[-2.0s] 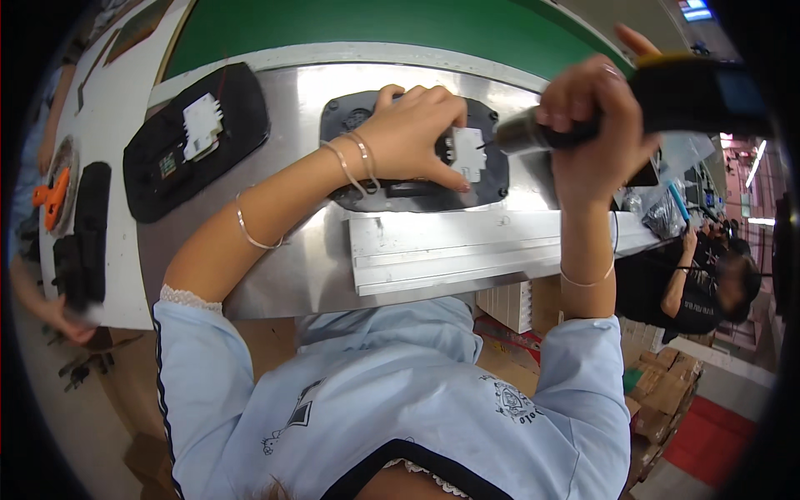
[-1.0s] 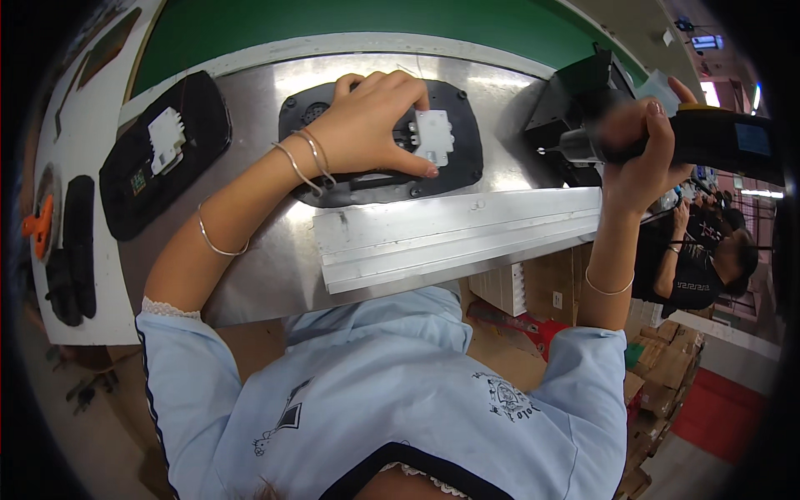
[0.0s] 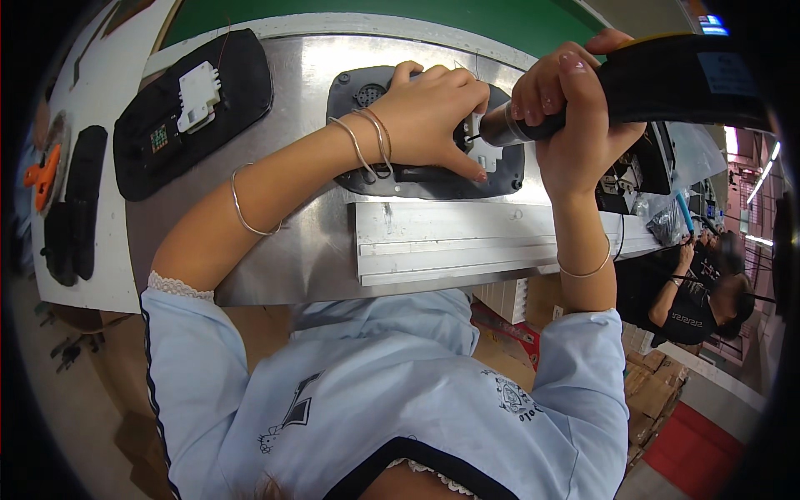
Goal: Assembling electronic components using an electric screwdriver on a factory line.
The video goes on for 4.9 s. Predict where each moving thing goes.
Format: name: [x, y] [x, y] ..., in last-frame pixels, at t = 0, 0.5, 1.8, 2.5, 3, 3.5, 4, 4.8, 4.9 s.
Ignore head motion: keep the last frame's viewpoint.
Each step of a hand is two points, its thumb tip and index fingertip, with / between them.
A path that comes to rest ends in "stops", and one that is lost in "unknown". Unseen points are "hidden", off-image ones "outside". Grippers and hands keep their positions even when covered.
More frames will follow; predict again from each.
black electric screwdriver: [631, 87] [697, 151] [679, 236] [692, 260] [722, 218] [716, 193] [682, 129] [663, 96] [688, 122]
black plastic panel with white module: [428, 134] [437, 126] [588, 38] stops
black plastic panel with white module: [191, 112] [191, 112] [342, 114] [458, 142] [466, 142] [458, 140] stops
left hand: [475, 178]/[473, 114] [476, 159]/[482, 101] [364, 128]/[357, 80] [507, 114]/[504, 98] [475, 175]/[491, 117] [478, 175]/[493, 122] stops
right hand: [570, 60]/[585, 39] [649, 104]/[656, 66] [665, 210]/[675, 182] [683, 235]/[696, 210] [713, 187]/[724, 183] [700, 161]/[707, 152] [643, 95]/[654, 76] [612, 73]/[622, 54] [640, 93]/[650, 66]

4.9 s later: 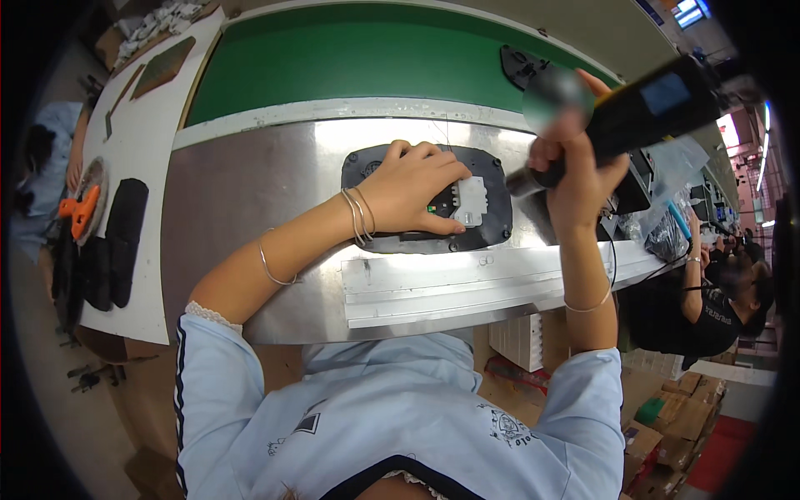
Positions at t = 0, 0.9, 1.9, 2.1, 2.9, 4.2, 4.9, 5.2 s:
black electric screwdriver: [622, 122] [686, 184] [594, 135] [600, 126] [683, 185] [566, 110] [546, 75] [698, 193]
right hand: [565, 114]/[576, 84] [658, 164]/[667, 157] [540, 124]/[554, 108] [550, 118]/[560, 91] [654, 162]/[661, 154] [502, 102]/[519, 83] [484, 100]/[503, 74] [650, 156]/[664, 145]

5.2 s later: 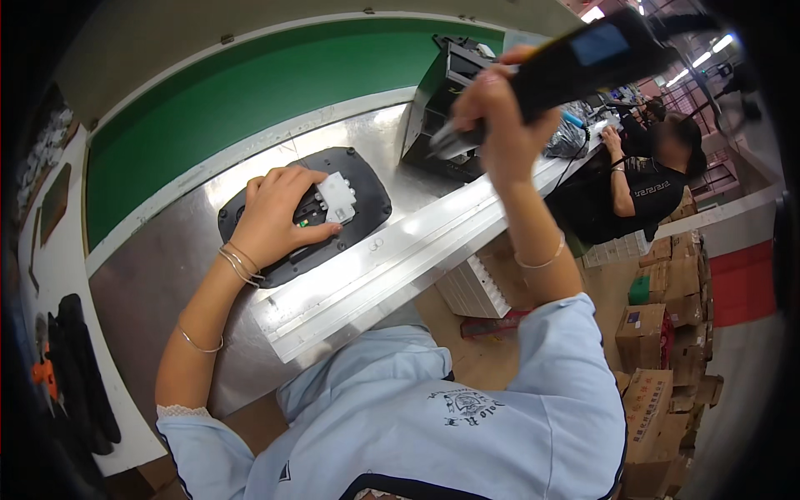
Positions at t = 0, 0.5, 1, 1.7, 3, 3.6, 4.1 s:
black electric screwdriver: [550, 77] [552, 77] [521, 78] [545, 79] [380, 91] [490, 133] hidden
black plastic panel with white module: [305, 215] [302, 208] [266, 219] [291, 205] [246, 229] [262, 249] [310, 45]
left hand: [333, 231]/[320, 182] [333, 233]/[321, 185] [341, 230]/[327, 183] [336, 233]/[323, 185] [347, 229]/[330, 182] [337, 215]/[322, 170] [359, 84]/[364, 44]
right hand: [479, 71]/[492, 53] [503, 71]/[514, 65] [465, 81]/[471, 53] [507, 71]/[518, 67] [323, 113]/[334, 87] [420, 143]/[430, 105] [525, 233]/[510, 246]

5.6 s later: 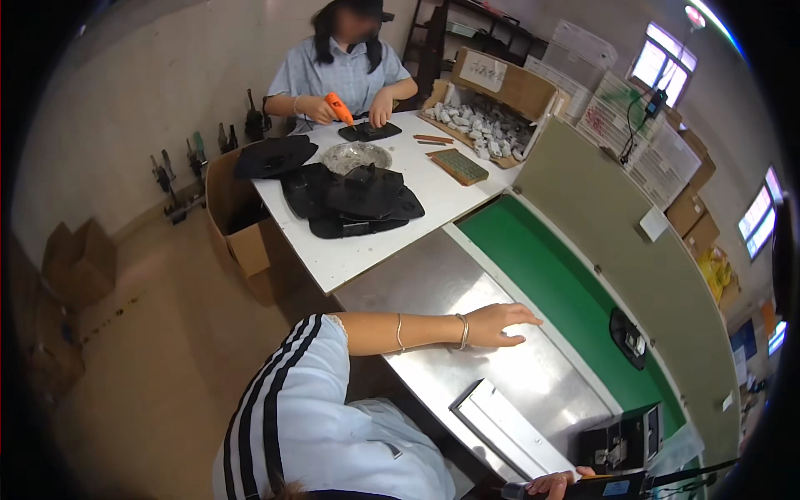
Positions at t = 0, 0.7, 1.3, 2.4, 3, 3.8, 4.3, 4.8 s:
black electric screwdriver: [605, 487] [590, 493] [584, 499] [599, 484] [594, 475] [599, 481] [594, 490] [593, 491]
black plastic panel with white module: [369, 131] [369, 131] [369, 131] [369, 131] [369, 131] [369, 131] [369, 131] [407, 137]
left hand: [518, 341]/[539, 324] [514, 337]/[532, 322] [510, 334]/[527, 320] [506, 338]/[523, 325] [503, 340]/[522, 327] [508, 331]/[525, 317] [457, 211]/[461, 196] [409, 144]/[425, 126]
right hand: [561, 475]/[583, 468] [563, 476]/[582, 471] [565, 476]/[582, 474] [580, 466]/[599, 462] [586, 464]/[593, 465] [582, 467]/[600, 462] [573, 468]/[591, 465] [571, 470]/[591, 467]

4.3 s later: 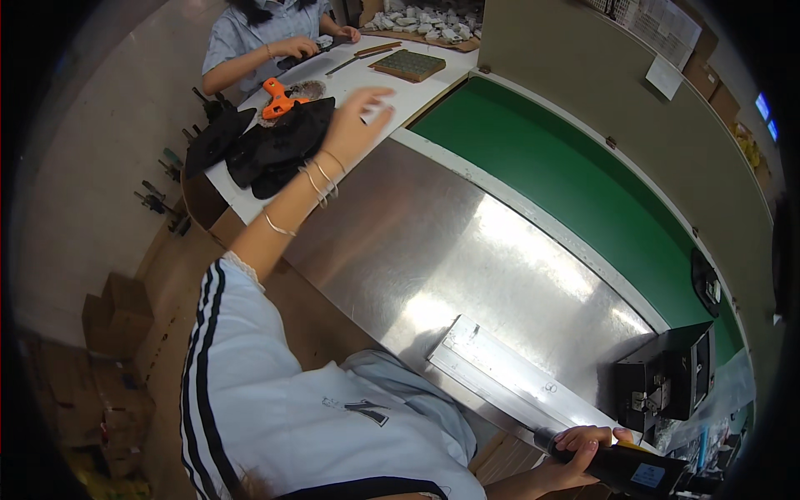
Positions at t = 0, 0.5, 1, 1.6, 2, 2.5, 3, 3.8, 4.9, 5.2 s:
black electric screwdriver: [619, 466] [617, 468] [615, 480] outside outside outside hidden [708, 374] hidden hidden
black plastic panel with white module: [312, 51] [346, 61] [446, 141] [532, 299] [538, 305] [536, 293] [529, 295] [518, 306] stops
left hand: [394, 114]/[394, 95] [328, 67]/[335, 41] [433, 144]/[460, 126] [526, 335]/[561, 323] [525, 335]/[562, 327] [528, 326]/[553, 324] [518, 332]/[543, 329] [517, 353]/[542, 339] [524, 346]/[548, 336] [526, 344]/[549, 336]
right hand: [595, 434]/[621, 426] [592, 436]/[620, 430] [589, 448]/[617, 438] outside outside outside/[698, 483] unknown

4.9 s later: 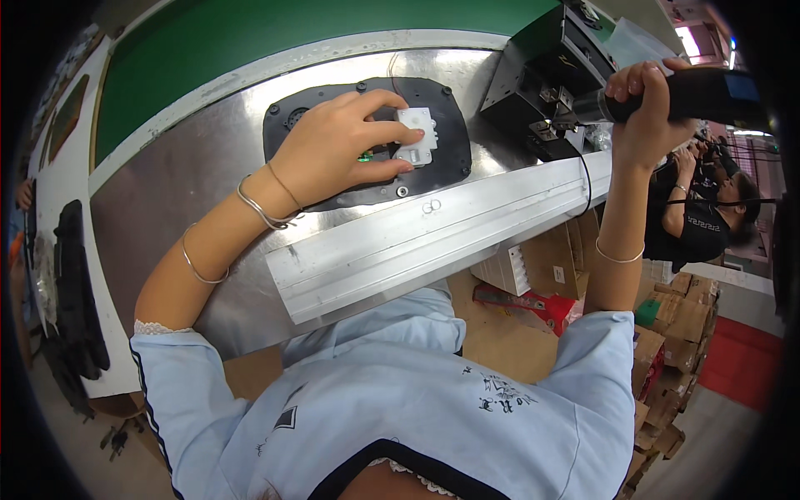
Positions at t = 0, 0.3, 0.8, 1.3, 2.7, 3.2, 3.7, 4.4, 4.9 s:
black electric screwdriver: [672, 96] [666, 96] [596, 65] [578, 59] [676, 109] [662, 77] [633, 63] [536, 27] [636, 63]
left hand: [403, 167]/[413, 142] [404, 164]/[414, 140] [413, 167]/[416, 143] [404, 166]/[419, 139] [413, 164]/[397, 97] [411, 163]/[395, 97] [414, 159]/[397, 95] [421, 159]/[394, 93] [422, 161]/[399, 95]
right hand: [646, 66]/[660, 57] [637, 71]/[646, 59] [550, 48]/[557, 18] [523, 44]/[531, 18] [636, 74]/[649, 53] [625, 54]/[635, 51] [586, 39]/[592, 6] [468, 23]/outside [599, 40]/[605, 14]

